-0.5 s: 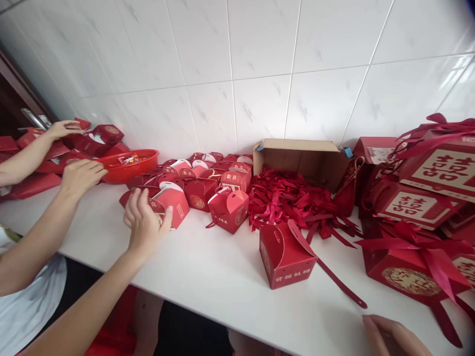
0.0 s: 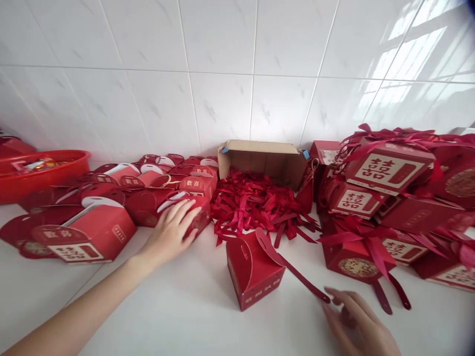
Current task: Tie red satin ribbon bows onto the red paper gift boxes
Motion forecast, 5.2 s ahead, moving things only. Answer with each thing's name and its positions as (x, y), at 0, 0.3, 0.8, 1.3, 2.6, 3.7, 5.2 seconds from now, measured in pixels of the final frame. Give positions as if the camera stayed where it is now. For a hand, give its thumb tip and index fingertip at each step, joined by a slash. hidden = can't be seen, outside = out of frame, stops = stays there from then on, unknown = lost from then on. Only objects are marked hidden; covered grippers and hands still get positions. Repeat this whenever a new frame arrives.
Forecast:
small red gift box with gold lettering: (255, 268) (255, 268) (251, 267) (252, 267) (255, 254) stops
red satin ribbon: hidden hidden hidden hidden (326, 150) (341, 226) (317, 281)
dark red handle strap: (303, 280) (300, 274) (305, 261) hidden hidden hidden hidden
left hand: (196, 226)/(202, 208) (221, 240)/(225, 214) (240, 278)/(239, 220) (242, 281)/(239, 224) (283, 191)/(280, 175) outside/(291, 350) (261, 225)/(260, 225)

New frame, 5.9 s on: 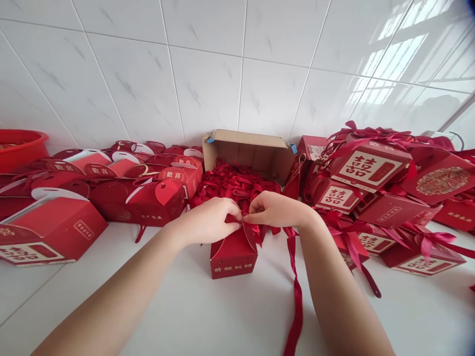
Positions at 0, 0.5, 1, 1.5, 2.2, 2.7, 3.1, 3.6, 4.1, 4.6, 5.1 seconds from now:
small red gift box with gold lettering: (233, 252) (233, 252) (231, 247) (230, 242) (235, 248) stops
red satin ribbon: (295, 272) (288, 274) (258, 256) (288, 235) (247, 235) (230, 224) (238, 225) stops
left hand: (240, 225)/(242, 230) (238, 207)/(241, 212) (225, 239)/(210, 240) (220, 215)/(222, 218) (222, 224)/(222, 223) (175, 196)/(171, 200) (189, 197)/(188, 190) (229, 227)/(214, 236) (229, 220)/(207, 231) (218, 218)/(209, 229) (211, 247)/(215, 239)
right hand: (249, 222)/(260, 226) (241, 213)/(241, 214) (290, 168)/(287, 180) (343, 158)/(321, 195) (230, 217)/(235, 228) (241, 204)/(244, 212) (271, 231)/(273, 229) (256, 245)/(265, 246) (265, 225)/(284, 236) (270, 235)/(276, 232) (266, 260)/(261, 248)

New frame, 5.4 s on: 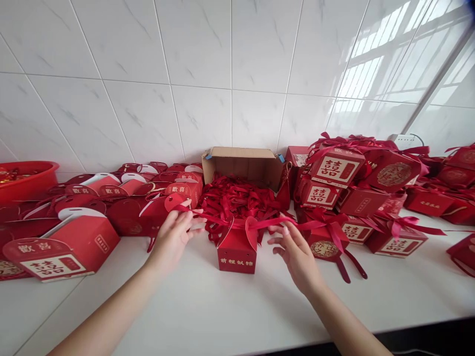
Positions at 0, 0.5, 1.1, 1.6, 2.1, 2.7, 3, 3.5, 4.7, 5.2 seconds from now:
small red gift box with gold lettering: (237, 247) (240, 249) (243, 256) (246, 264) (242, 273) (249, 274) (241, 275) (248, 276) stops
red satin ribbon: (240, 224) (242, 226) (243, 231) (247, 235) (244, 242) (247, 242) (245, 243) (247, 242) (247, 214) (242, 224)
left hand: (196, 213)/(195, 209) (193, 202)/(188, 210) (167, 180)/(180, 188) (201, 161)/(207, 161) (228, 169)/(226, 165) (221, 162)/(220, 161) (223, 169)/(223, 166) (223, 167)/(222, 166) (249, 206)/(245, 180) (238, 196)/(244, 188)
right hand: (284, 228)/(277, 222) (295, 205)/(295, 203) (300, 193)/(295, 193) (285, 175)/(278, 178) (285, 169)/(279, 176) (285, 169)/(280, 170) (284, 168)/(278, 173) (286, 165)/(281, 167) (261, 205)/(249, 208) (262, 210)/(244, 213)

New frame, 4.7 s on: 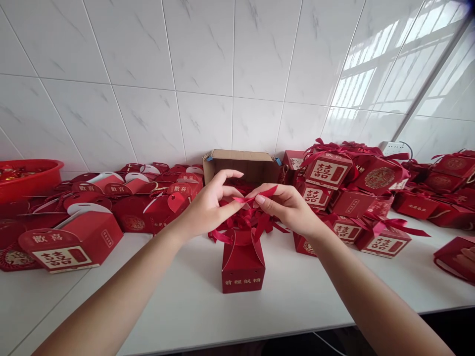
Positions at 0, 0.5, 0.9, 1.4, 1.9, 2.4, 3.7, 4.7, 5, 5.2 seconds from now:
small red gift box with gold lettering: (243, 264) (243, 264) (243, 264) (243, 264) (243, 264) (248, 266) (249, 268) (240, 271) stops
red satin ribbon: (245, 208) (240, 216) (244, 229) (245, 247) (246, 247) (247, 250) (247, 245) (249, 243) (245, 244) (243, 242)
left hand: (247, 201)/(244, 179) (238, 191)/(243, 185) (194, 210)/(196, 199) (204, 243)/(205, 238) (233, 240)/(224, 255) (231, 248)/(214, 255) (231, 243)/(227, 238) (261, 202)/(261, 220) (242, 242)/(240, 242) (241, 244)/(238, 244)
right hand: (257, 199)/(247, 202) (258, 205)/(242, 207) (298, 226)/(306, 240) (307, 250)/(303, 239) (266, 236)/(277, 260) (282, 252)/(283, 262) (252, 243)/(250, 248) (241, 240)/(247, 258) (242, 239)/(249, 257) (242, 238)/(251, 241)

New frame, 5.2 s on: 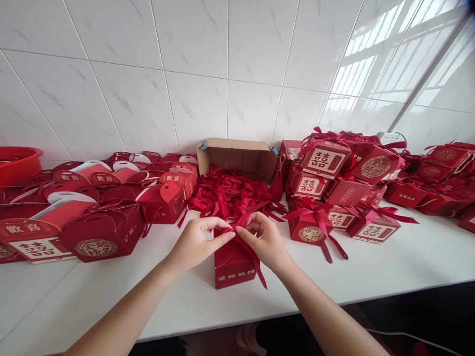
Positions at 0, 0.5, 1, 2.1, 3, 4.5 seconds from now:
red satin ribbon: (238, 231) (235, 233) (239, 236) (233, 235) (225, 241) (230, 238)
left hand: (236, 233)/(233, 233) (233, 234)/(231, 236) (235, 229)/(235, 229) (226, 240)/(229, 241) (222, 239)/(222, 241) (238, 234)/(231, 239)
right hand: (236, 227)/(246, 230) (236, 237)/(235, 235) (234, 232)/(235, 249) (237, 231)/(232, 223) (246, 245)/(220, 254) (245, 234)/(241, 232)

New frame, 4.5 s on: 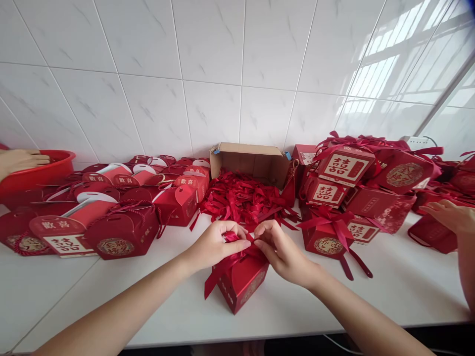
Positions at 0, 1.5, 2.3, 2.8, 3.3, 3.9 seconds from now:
small red gift box with gold lettering: (242, 278) (241, 275) (247, 276) (337, 313) (388, 252) (393, 250)
red satin ribbon: (243, 244) (245, 247) (251, 247) (337, 295) (394, 233) (394, 232)
left hand: (252, 242)/(244, 246) (249, 250)/(233, 246) (249, 243)/(234, 248) (289, 290)/(273, 242) (284, 309)/(278, 294) (285, 317)/(287, 321)
right hand: (259, 241)/(255, 239) (262, 236)/(270, 250) (285, 231)/(279, 245) (343, 347)/(381, 303) (374, 258)/(431, 251) (351, 265)/(348, 262)

